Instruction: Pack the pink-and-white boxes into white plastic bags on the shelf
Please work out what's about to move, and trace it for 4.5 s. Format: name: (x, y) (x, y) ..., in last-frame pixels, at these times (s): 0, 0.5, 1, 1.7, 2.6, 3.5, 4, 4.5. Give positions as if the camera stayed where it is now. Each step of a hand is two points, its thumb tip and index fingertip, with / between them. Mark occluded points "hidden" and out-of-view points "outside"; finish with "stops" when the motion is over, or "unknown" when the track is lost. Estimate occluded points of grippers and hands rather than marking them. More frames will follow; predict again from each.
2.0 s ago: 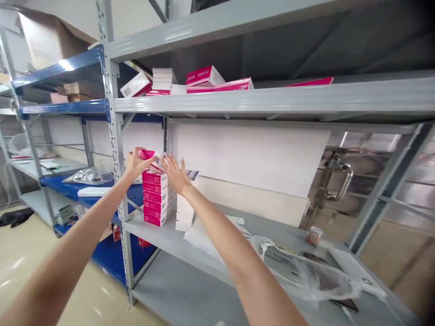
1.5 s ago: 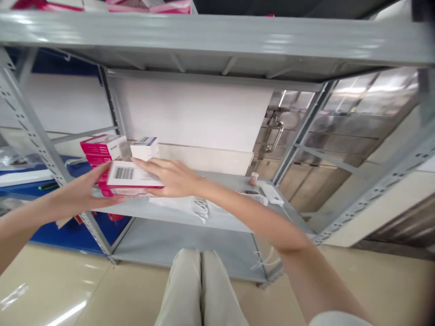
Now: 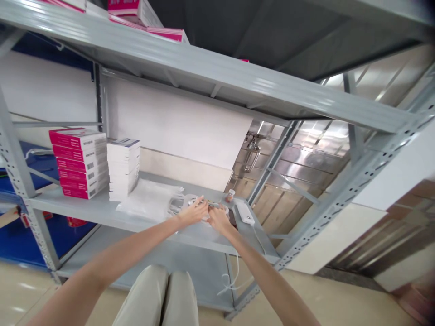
pink-and-white boxes: (211, 210) (203, 206) (201, 210) (209, 224) stops
white plastic bag: (206, 214) (201, 209) (199, 210) (210, 211) (214, 219) (210, 223) stops
left hand: (200, 215)/(210, 211) (196, 213)/(200, 214) (191, 203)/(197, 206) (194, 180)/(201, 183) (214, 193)/(220, 194) (208, 207)/(210, 207) (208, 209)/(210, 211) (184, 209)/(187, 213)

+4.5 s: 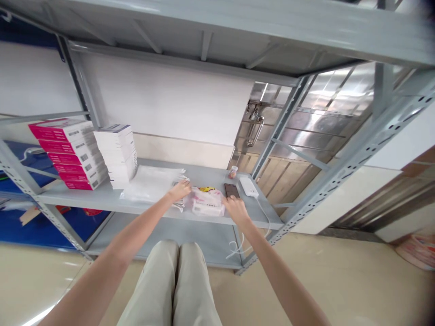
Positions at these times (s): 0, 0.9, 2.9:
left hand: (186, 189)/(190, 193) (204, 194)/(205, 190) (202, 218)/(204, 190)
right hand: (225, 202)/(222, 202) (208, 195)/(205, 191) (213, 218)/(213, 194)

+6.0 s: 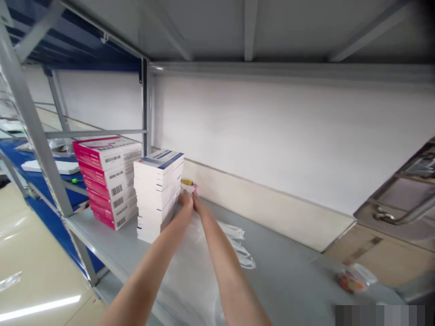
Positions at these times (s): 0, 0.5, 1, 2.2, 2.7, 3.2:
white plastic bag: hidden hidden (194, 258) (280, 314) outside outside

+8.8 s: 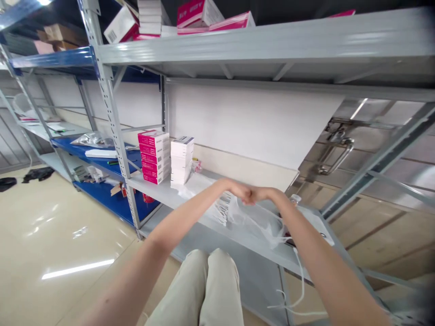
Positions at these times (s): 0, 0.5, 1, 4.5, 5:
white plastic bag: (253, 219) (236, 206) (258, 230) hidden hidden
right hand: (248, 203)/(241, 200) (233, 198)/(223, 187) (277, 210)/(265, 207) unknown

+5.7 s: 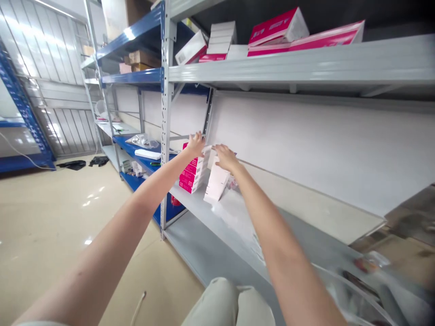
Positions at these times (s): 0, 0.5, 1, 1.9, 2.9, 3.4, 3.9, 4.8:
white plastic bag: (340, 294) (340, 294) (340, 294) (340, 294) (340, 294) (316, 283) (313, 281) (314, 275)
pink-and-white boxes: (196, 149) (196, 149) (190, 154) (316, 273) (371, 297) (330, 272) (321, 269) (318, 259)
left hand: (203, 158)/(206, 139) (199, 159)/(202, 150) (191, 153)/(195, 144) (307, 276)/(322, 261) (312, 273)/(335, 255) (295, 235)/(295, 233) (309, 269)/(320, 258) (308, 261)/(314, 259)
right hand: (217, 162)/(213, 147) (205, 159)/(201, 147) (194, 159)/(196, 146) (338, 307)/(316, 261) outside/(381, 288) (350, 297)/(333, 264) (328, 282)/(316, 255) (318, 267)/(309, 247)

